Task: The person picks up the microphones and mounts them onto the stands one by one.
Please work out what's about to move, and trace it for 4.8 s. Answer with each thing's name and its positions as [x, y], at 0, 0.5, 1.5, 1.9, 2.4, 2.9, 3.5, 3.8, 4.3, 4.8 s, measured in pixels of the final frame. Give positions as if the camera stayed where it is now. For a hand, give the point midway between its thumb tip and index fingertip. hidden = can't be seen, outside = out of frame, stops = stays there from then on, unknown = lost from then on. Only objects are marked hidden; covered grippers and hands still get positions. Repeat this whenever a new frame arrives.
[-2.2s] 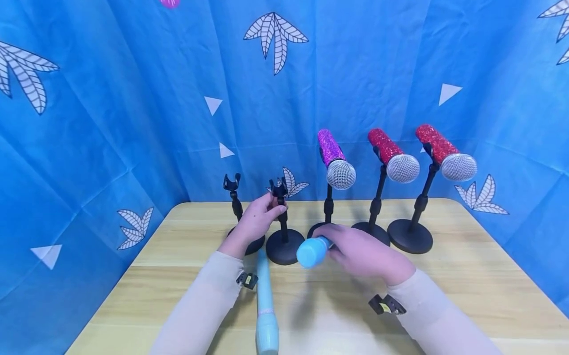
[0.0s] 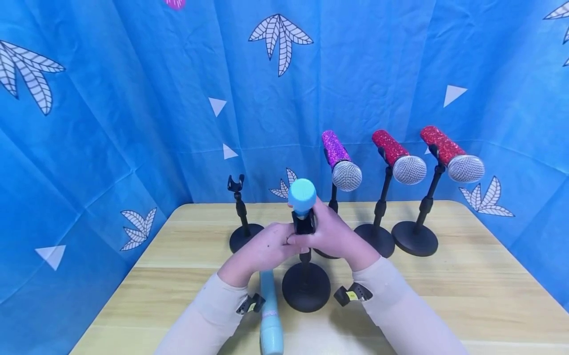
bright blue toy microphone: [302, 200] [305, 226] [305, 237] [305, 237] [305, 234] stops
black microphone stand: [305, 265] [306, 266] [307, 283] [307, 284] [306, 284] stops
right hand: [288, 219] [286, 226] [286, 228] [287, 228] [296, 218] [308, 277] [312, 290] stops

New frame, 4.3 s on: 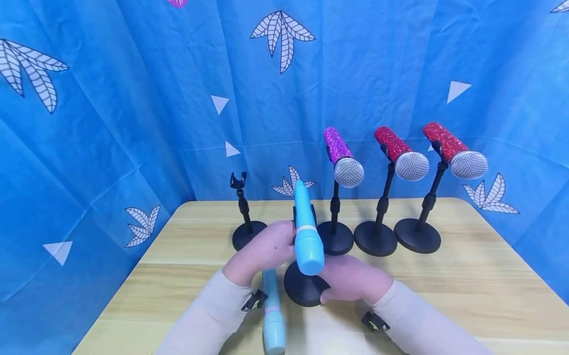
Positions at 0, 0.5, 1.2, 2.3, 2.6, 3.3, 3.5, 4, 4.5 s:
bright blue toy microphone: [306, 229] [306, 229] [305, 229] [302, 228] [302, 228] [305, 229] [306, 228] [306, 220] [304, 199]
black microphone stand: [304, 278] [305, 278] [305, 278] [304, 277] [305, 278] [307, 278] [306, 278] [306, 270] [306, 257]
left hand: [300, 247] [300, 250] [301, 246] [301, 241] [300, 239] [298, 238] [296, 238] [297, 230] [296, 214]
right hand: [314, 286] [314, 285] [314, 286] [310, 286] [310, 285] [302, 241] [301, 244] [306, 251] [299, 248]

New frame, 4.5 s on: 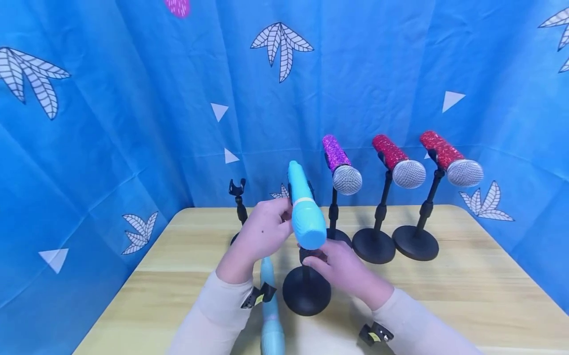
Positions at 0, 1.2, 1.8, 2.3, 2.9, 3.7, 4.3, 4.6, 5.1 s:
left hand: [295, 220] [297, 218] [297, 219] [296, 219] [297, 220] [297, 221] [297, 221] [294, 226] [290, 278]
right hand: [298, 255] [303, 254] [301, 258] [300, 258] [299, 254] [296, 255] [301, 260] [310, 264] [315, 289]

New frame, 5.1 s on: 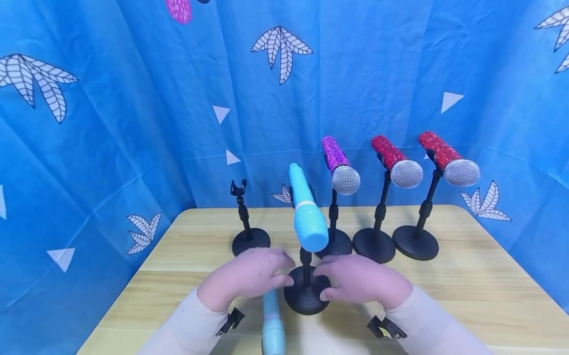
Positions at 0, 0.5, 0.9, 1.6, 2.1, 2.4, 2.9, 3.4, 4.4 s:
bright blue toy microphone: [306, 207] [306, 207] [302, 203] [283, 181] [283, 171] stops
black microphone stand: [306, 263] [306, 264] [302, 257] [288, 233] [287, 220] stops
left hand: [291, 276] [297, 313] [293, 302] [284, 268] [285, 255] [285, 253] [282, 252] [237, 230] [237, 208]
right hand: [315, 287] [315, 298] [308, 297] [294, 273] [294, 256] [294, 253] [295, 255] [282, 263] [278, 299]

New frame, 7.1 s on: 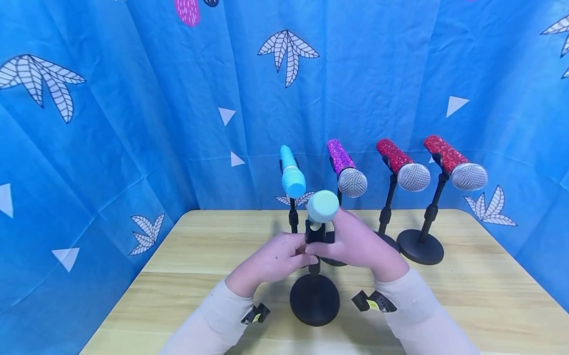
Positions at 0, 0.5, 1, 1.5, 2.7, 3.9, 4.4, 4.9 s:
pale blue microphone with pink band: [322, 209] [318, 219] [317, 245] stops
black microphone stand: [314, 274] [315, 275] [315, 290] stops
right hand: [304, 228] [304, 235] [306, 238] [306, 236] [318, 242] [324, 307] stops

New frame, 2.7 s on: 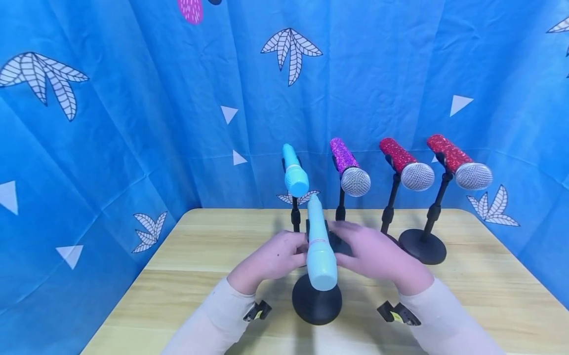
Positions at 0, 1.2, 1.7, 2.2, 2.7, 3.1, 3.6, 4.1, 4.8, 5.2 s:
pale blue microphone with pink band: [319, 244] [319, 243] [318, 243] [320, 242] [318, 247] [303, 249] [276, 237] [272, 226] [272, 209] [272, 203]
black microphone stand: [317, 293] [315, 293] [315, 293] [314, 293] [313, 298] [302, 302] [280, 283] [277, 276] [277, 263] [276, 260]
left hand: [311, 256] [312, 260] [311, 258] [311, 258] [309, 262] [292, 263] [270, 251] [268, 240] [262, 227] [265, 221]
right hand: [321, 241] [326, 306] [326, 306] [325, 306] [326, 310] [310, 310] [289, 297] [285, 291] stops

